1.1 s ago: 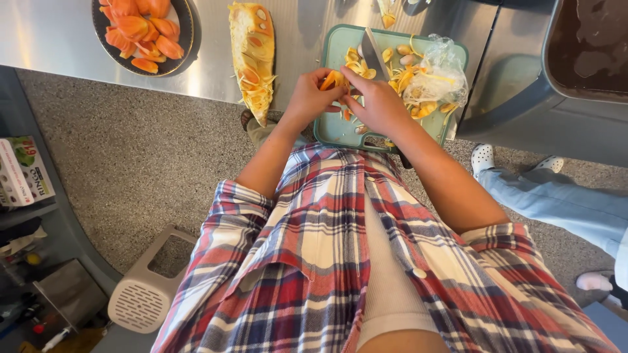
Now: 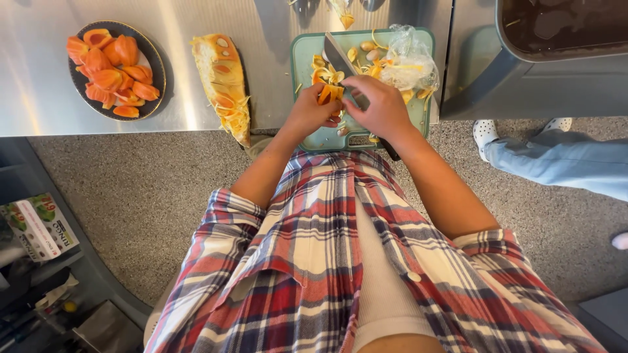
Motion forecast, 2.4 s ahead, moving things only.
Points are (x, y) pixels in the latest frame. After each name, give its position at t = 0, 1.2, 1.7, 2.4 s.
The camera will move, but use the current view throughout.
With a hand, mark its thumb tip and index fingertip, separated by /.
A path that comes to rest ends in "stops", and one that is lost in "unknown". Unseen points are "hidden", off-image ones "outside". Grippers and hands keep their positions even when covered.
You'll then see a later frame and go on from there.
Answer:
orange jackfruit pod: (329, 93) (324, 95) (328, 96) (317, 99)
left hand: (339, 103)/(336, 97) (335, 105)/(336, 98) (337, 106)/(339, 99) (326, 109)/(326, 101)
right hand: (345, 102)/(345, 83) (337, 104)/(338, 92) (340, 103)/(347, 98) (356, 89)/(367, 84)

